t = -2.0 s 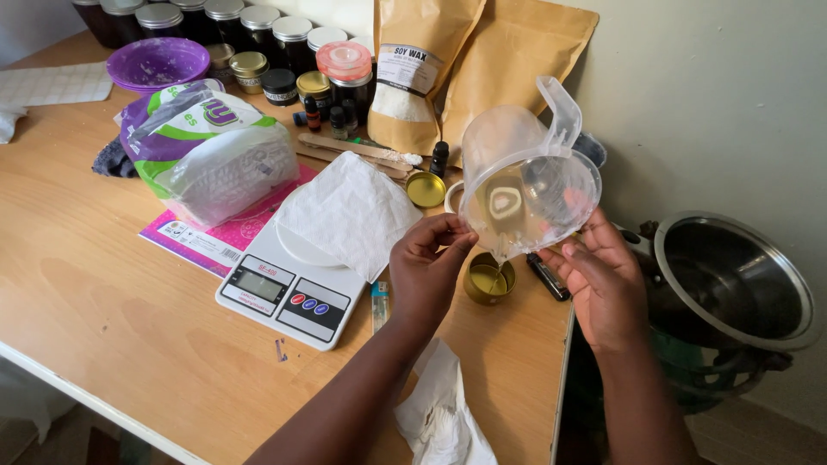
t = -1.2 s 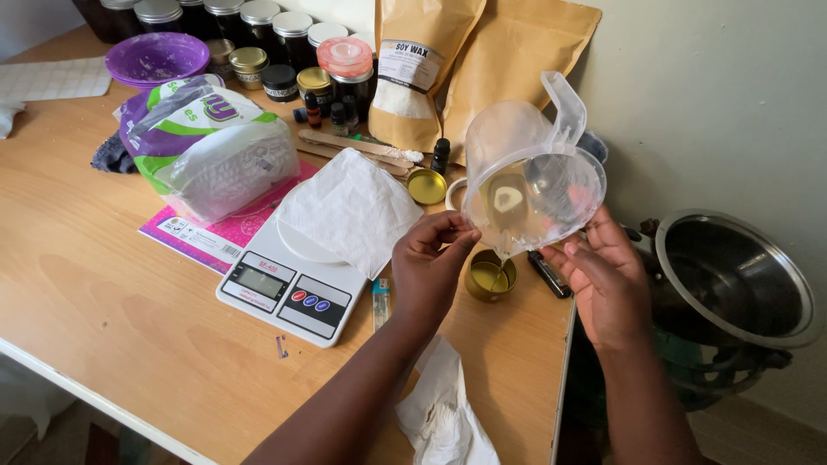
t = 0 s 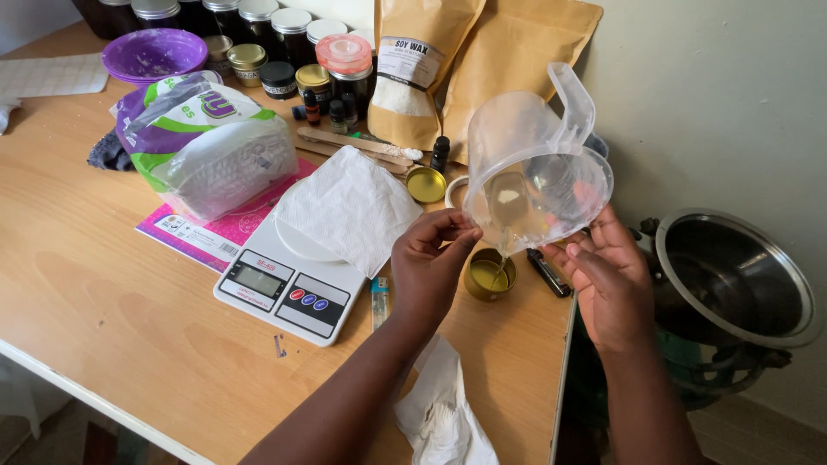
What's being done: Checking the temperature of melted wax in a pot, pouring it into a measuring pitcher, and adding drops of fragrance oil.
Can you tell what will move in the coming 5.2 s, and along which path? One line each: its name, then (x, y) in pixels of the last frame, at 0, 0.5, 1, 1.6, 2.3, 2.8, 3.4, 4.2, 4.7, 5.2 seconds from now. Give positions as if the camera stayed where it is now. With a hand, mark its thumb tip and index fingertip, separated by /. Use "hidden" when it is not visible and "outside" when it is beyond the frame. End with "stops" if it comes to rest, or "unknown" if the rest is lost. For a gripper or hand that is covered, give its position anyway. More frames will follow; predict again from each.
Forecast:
clear plastic measuring pitcher: (535, 167) (536, 165) (536, 162) (539, 157) (544, 151) (547, 148) (549, 149) (550, 148) (553, 147) (557, 146)
right hand: (570, 250)/(590, 186) (571, 251)/(594, 187) (569, 257)/(597, 187) (569, 263)/(599, 189) (574, 261)/(607, 190) (577, 260)/(612, 191) (579, 259)/(615, 190) (579, 262)/(612, 192) (581, 261)/(613, 197) (584, 263)/(617, 199)

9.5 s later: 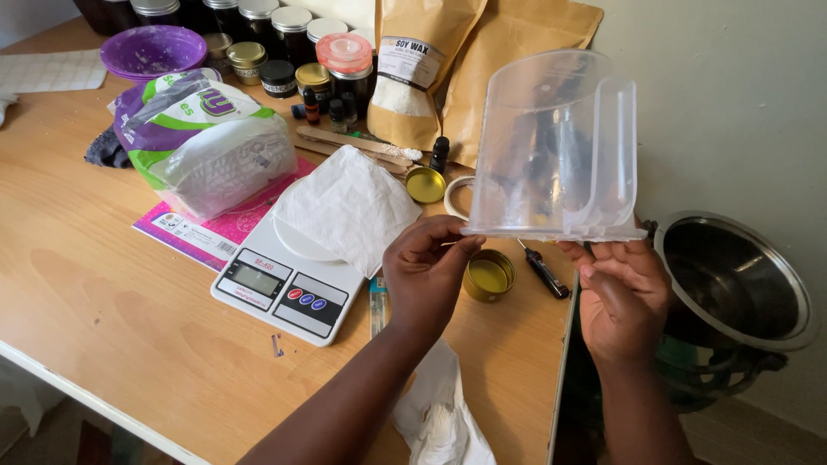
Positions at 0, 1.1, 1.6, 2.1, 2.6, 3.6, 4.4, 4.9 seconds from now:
clear plastic measuring pitcher: (556, 149) (557, 148) (555, 150) (554, 150) (552, 150) (552, 151) (522, 174) (525, 174)
right hand: (585, 272)/(618, 212) (587, 273)/(623, 214) (588, 275)/(624, 215) (588, 275)/(624, 220) (584, 272)/(622, 212) (588, 272)/(625, 212) (553, 276)/(580, 221) (560, 276)/(586, 221)

